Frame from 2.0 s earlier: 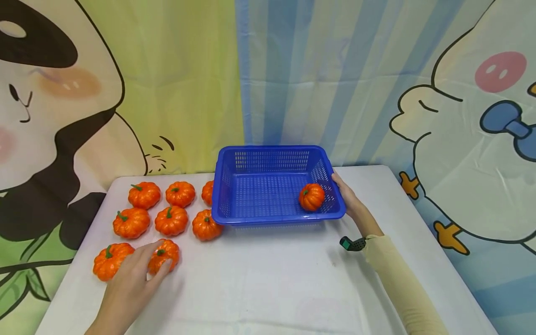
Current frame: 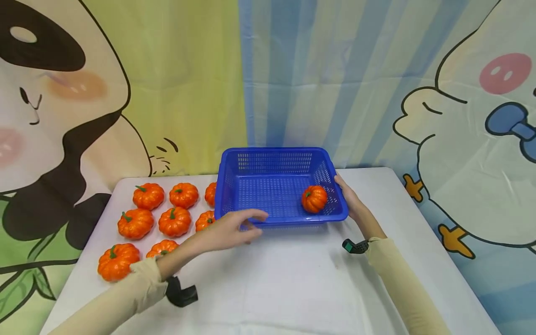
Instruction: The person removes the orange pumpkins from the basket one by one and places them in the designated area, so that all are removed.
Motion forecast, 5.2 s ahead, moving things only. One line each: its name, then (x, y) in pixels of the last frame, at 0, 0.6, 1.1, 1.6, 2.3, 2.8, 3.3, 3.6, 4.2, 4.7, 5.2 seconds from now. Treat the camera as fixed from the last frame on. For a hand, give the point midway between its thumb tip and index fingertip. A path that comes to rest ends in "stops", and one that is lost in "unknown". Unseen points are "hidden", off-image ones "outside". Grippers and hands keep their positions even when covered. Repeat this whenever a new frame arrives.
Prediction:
small orange pumpkin: (314, 199) (314, 199) (315, 200) (315, 201) (248, 186) (200, 234) (184, 244) (186, 248) (188, 253) (196, 252) hidden
left hand: (264, 226) (317, 184) (318, 186) (324, 197) (251, 179) (197, 223) (179, 232) (182, 235) (185, 244) (199, 249) unknown

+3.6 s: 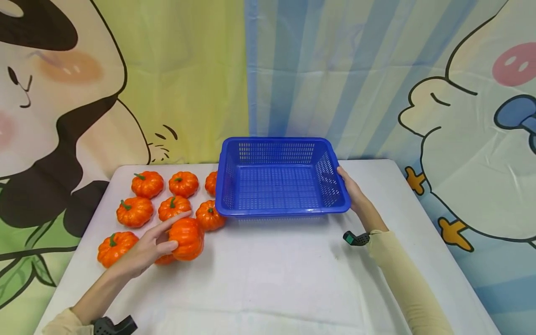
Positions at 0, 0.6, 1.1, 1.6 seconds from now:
small orange pumpkin: (186, 239) (189, 244) (197, 243) hidden
left hand: (182, 227) (186, 235) (200, 241) unknown

